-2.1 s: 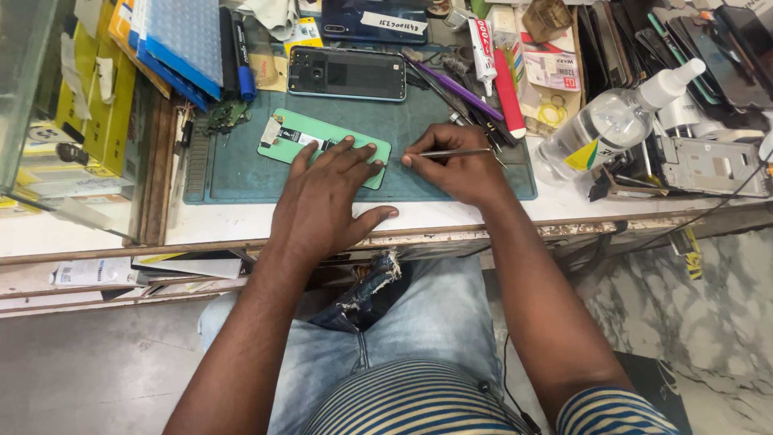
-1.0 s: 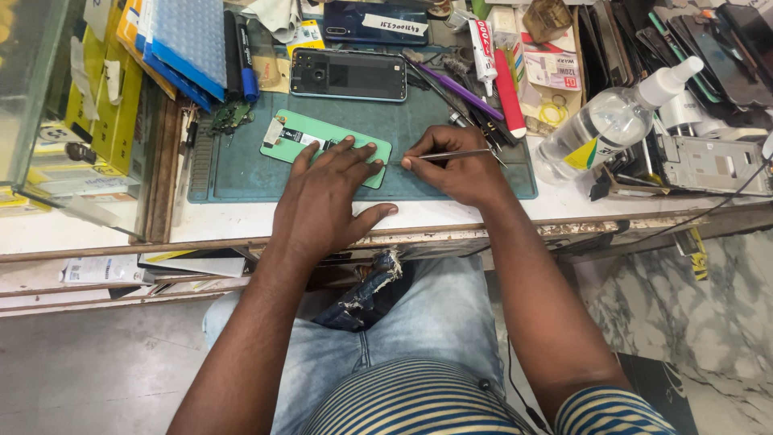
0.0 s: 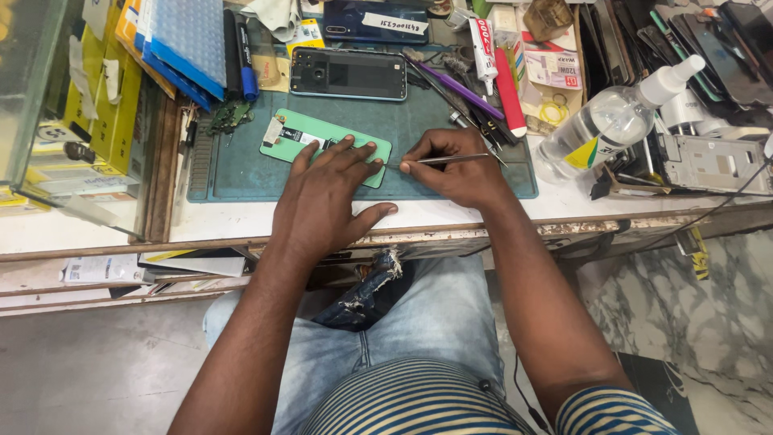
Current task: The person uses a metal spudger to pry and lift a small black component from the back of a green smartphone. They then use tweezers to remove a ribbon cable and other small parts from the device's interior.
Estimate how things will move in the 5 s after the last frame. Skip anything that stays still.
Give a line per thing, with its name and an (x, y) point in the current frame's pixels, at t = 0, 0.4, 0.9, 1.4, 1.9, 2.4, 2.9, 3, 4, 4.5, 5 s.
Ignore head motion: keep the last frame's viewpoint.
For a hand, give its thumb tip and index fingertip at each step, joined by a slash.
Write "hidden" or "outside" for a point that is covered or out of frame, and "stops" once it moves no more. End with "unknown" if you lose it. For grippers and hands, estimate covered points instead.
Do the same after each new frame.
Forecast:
metal tweezers: (443, 160) (442, 161) (445, 164) (443, 165) (445, 165) (442, 168) (441, 176) (445, 170) (443, 171) stops
right hand: (405, 167)/(412, 163) (405, 167)/(413, 163) (406, 173)/(416, 171) (405, 175)/(413, 172) (405, 175)/(414, 171) (403, 179)/(413, 175) (403, 188)/(413, 183) stops

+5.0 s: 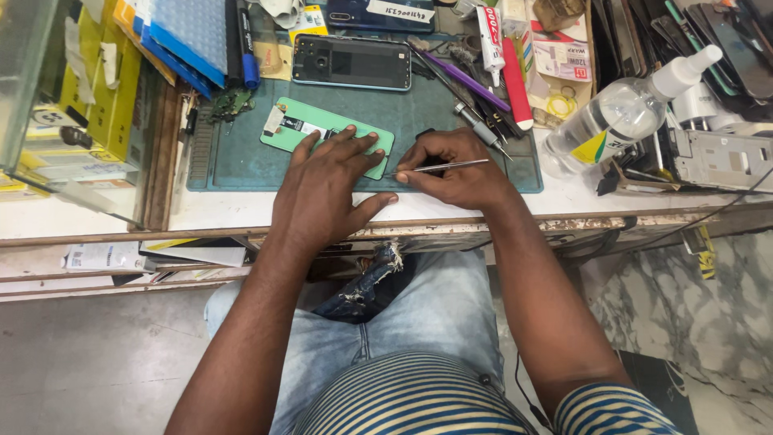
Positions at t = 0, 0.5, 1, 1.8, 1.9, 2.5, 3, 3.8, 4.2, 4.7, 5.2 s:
right hand: (403, 180)/(414, 176) (403, 178)/(414, 173) (403, 174)/(414, 170) (403, 176)/(414, 171) (402, 175)/(413, 171) (402, 181)/(414, 176) (403, 181)/(393, 175) (401, 183)/(392, 177) (411, 155)/(402, 141) (405, 174)/(408, 164) (402, 179)/(407, 169)

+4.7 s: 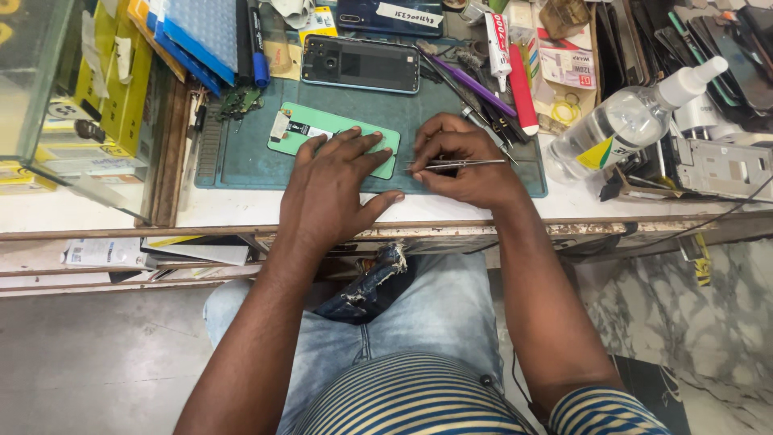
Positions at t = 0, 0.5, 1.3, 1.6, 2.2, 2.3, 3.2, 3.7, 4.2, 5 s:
green phone display panel: (333, 140) (333, 140) (333, 140) (333, 140) (333, 140) (333, 140) (331, 142) (325, 136) (320, 132) (315, 130)
metal tweezers: (457, 164) (449, 169) (448, 169) (450, 170) (454, 178) (453, 177) (461, 147) (453, 152) (443, 162) (423, 163)
left hand: (397, 199)/(383, 154) (394, 198)/(382, 151) (393, 198)/(379, 152) (393, 198)/(380, 151) (393, 210)/(396, 189) (389, 205)/(387, 199) (399, 196)/(379, 147) (372, 179)/(385, 145) (352, 183)/(362, 145) (350, 171)/(358, 144)
right hand: (418, 178)/(421, 169) (414, 183)/(420, 173) (413, 180)/(420, 175) (417, 182)/(424, 176) (422, 196)/(434, 185) (422, 198)/(435, 184) (431, 132)/(433, 129) (433, 135)/(432, 124) (413, 167)/(406, 152) (395, 170)/(390, 159)

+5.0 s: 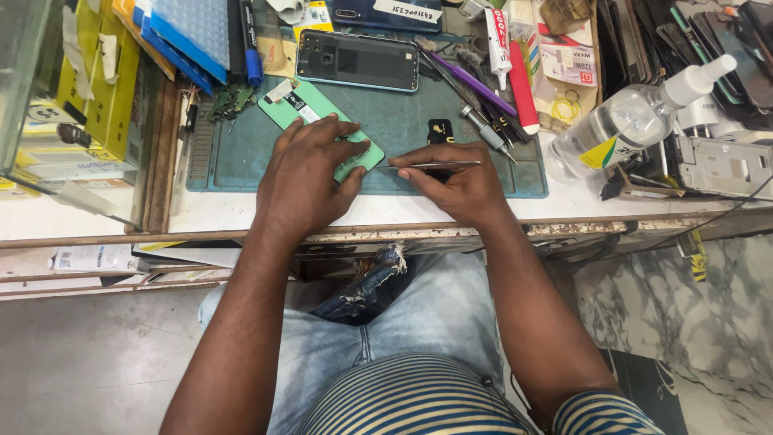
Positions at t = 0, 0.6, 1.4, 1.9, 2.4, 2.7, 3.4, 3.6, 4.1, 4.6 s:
green phone display panel: (320, 133) (320, 133) (317, 133) (338, 139) (333, 135) stops
metal tweezers: (432, 166) (441, 159) (463, 142) (454, 145) (427, 78) (417, 72) (420, 89) (423, 87) (407, 80) (410, 123)
dark phone housing with light blue rim: (356, 62) (356, 62) (356, 62) (356, 62) (383, 78) (369, 68) (366, 57) stops
left hand: (358, 174)/(365, 146) (358, 174)/(365, 148) (338, 190)/(352, 166) (359, 202)/(363, 185) (362, 198)/(355, 163) (359, 196)/(352, 163) (353, 179)/(352, 145) (356, 182)/(351, 147) stops
right hand: (404, 172)/(399, 161) (409, 167)/(405, 156) (432, 150)/(430, 144) (418, 147)/(424, 135) (390, 113)/(405, 59) (377, 102)/(392, 53) (377, 86)/(378, 77) (377, 86)/(380, 73) (375, 86)/(377, 76) (378, 130)/(380, 123)

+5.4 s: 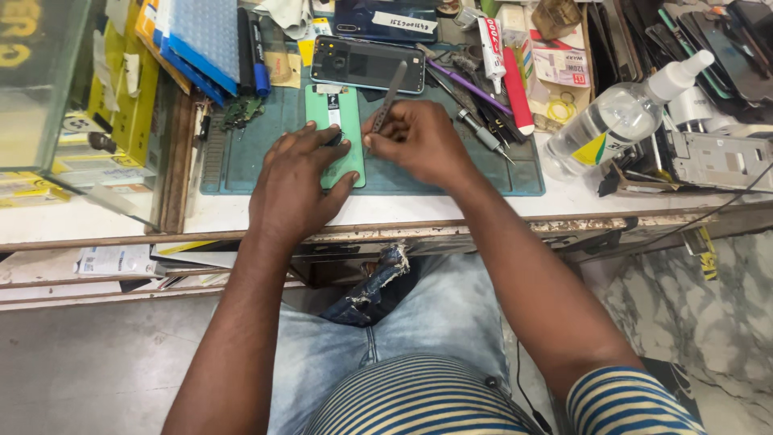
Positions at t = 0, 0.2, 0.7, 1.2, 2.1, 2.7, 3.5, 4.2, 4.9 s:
green phone display panel: (335, 135) (335, 135) (335, 135) (328, 134) (393, 157) (384, 158) stops
metal tweezers: (388, 103) (396, 75) (419, 119) (373, 162) (419, 175) (391, 200) (387, 214) (384, 220) (391, 186)
small beige tape strip: (329, 89) (329, 89) (329, 89) (329, 89) (329, 89) (329, 89) (329, 89) (329, 89) (318, 171)
left hand: (351, 177)/(347, 145) (349, 178)/(344, 146) (346, 177)/(333, 135) (311, 170)/(314, 139) (326, 168)/(333, 133) (327, 171)/(327, 142) (331, 176)/(330, 144) (331, 177)/(330, 146) (341, 182)/(329, 175)
right hand: (367, 140)/(366, 130) (360, 103)/(360, 96) (374, 128)/(382, 121) (341, 172)/(355, 145) (388, 173)/(377, 152) (370, 200)/(368, 185) (361, 200)/(357, 191) (359, 204)/(354, 194) (362, 189)/(361, 175)

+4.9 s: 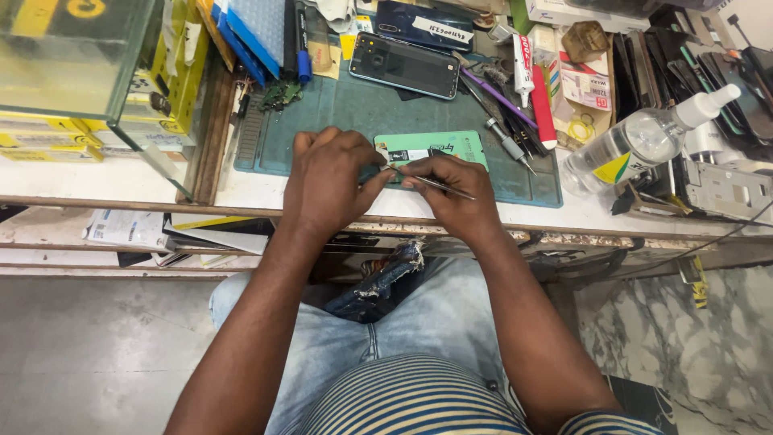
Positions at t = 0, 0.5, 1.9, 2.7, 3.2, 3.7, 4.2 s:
green phone display panel: (429, 156) (437, 158) (444, 154) stops
left hand: (388, 175)/(377, 167) (386, 165)/(384, 167) (395, 165)/(389, 161) (385, 156)/(380, 158) (385, 157)/(379, 157) (368, 155)/(364, 156) (391, 151)/(384, 153)

